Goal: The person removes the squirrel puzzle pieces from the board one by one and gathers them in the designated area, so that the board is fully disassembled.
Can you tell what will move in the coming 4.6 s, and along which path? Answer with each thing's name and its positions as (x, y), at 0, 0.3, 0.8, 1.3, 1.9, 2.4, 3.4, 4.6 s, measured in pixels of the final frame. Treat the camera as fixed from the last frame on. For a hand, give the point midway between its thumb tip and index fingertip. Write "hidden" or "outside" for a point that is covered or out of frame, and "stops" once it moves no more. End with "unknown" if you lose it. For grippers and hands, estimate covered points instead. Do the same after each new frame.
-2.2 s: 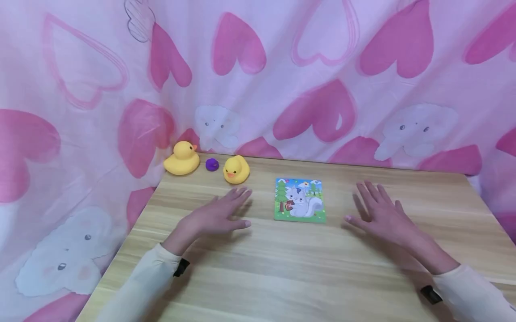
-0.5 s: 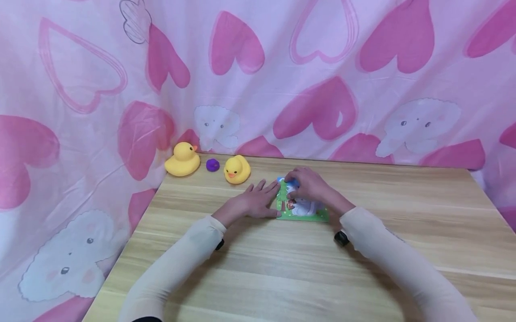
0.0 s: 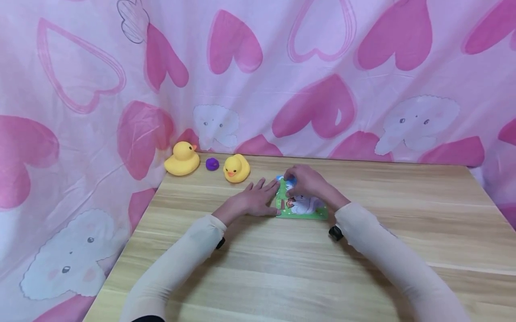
puzzle piece with treetop and rainbow: (286, 184) (286, 184) (286, 184) (286, 184) (287, 183) (288, 182) (334, 180) hidden
right hand: (287, 188) (287, 188) (286, 187) (286, 187) (286, 186) (287, 186) (337, 180) (301, 187)

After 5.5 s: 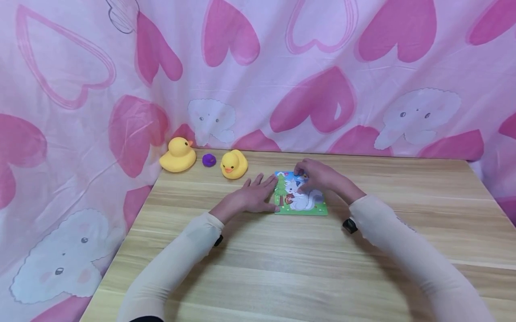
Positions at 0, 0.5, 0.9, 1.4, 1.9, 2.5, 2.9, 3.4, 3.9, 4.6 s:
puzzle piece with sky and squirrel ear: (298, 180) (298, 180) (299, 179) (299, 179) (310, 173) (354, 179) (358, 182) hidden hidden hidden
right hand: (298, 184) (298, 183) (299, 182) (300, 181) (311, 174) (357, 181) (361, 184) (336, 174) (313, 184) (313, 183)

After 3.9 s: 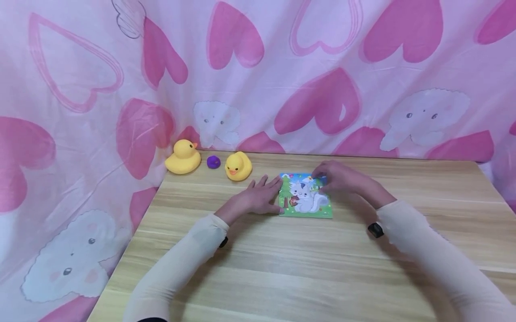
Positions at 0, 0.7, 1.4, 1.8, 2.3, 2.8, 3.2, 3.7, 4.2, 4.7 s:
puzzle piece with small trees and sky: (319, 183) (318, 183) (326, 175) (365, 175) (385, 184) (386, 187) stops
right hand: (317, 185) (317, 185) (329, 174) (368, 174) (390, 184) (391, 185) (359, 179) (321, 182) (296, 194) (292, 195)

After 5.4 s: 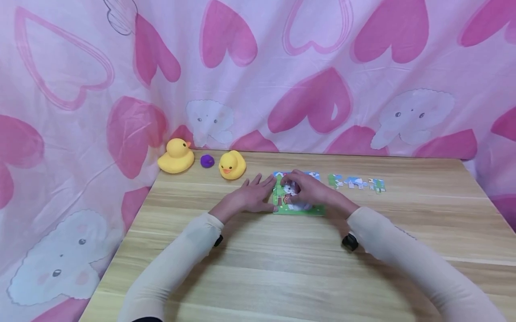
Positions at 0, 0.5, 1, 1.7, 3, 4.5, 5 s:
puzzle piece with green foliage: (284, 191) (285, 190) (285, 189) (292, 185) (338, 198) hidden hidden
right hand: (285, 193) (284, 192) (284, 193) (293, 188) (339, 201) (296, 193) (298, 192)

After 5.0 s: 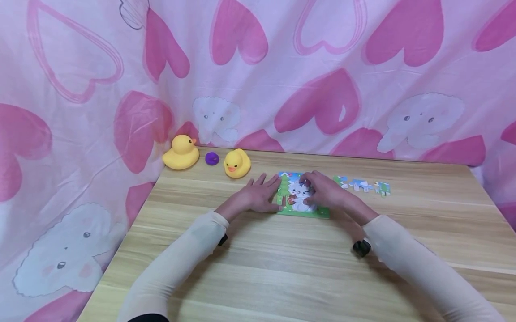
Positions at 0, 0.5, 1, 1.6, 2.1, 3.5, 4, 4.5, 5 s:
puzzle piece with squirrel body: (303, 192) (307, 189) (352, 195) (366, 205) stops
puzzle piece with squirrel tail: (318, 197) (318, 197) (318, 197) (318, 197) (318, 197) (318, 197) (318, 195) (324, 192) (373, 197)
right hand: (303, 193) (310, 189) (357, 194) (369, 205) (356, 198) (315, 196) (315, 195) (326, 193) (376, 200)

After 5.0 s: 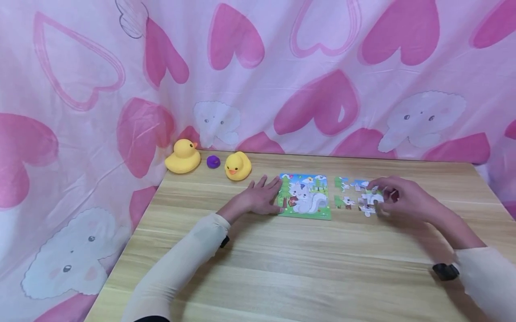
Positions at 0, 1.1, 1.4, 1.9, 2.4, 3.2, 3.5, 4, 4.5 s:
puzzle piece with squirrel tail: (373, 198) (387, 209) stops
puzzle piece with tree trunk and grass: (289, 207) (289, 207) (289, 207) (289, 207) (289, 207) (289, 207) (289, 205) (291, 204) (321, 215)
right hand: (377, 200) (383, 206) (360, 202) (314, 205) (291, 209) (291, 207) (291, 207) (293, 205) (324, 217)

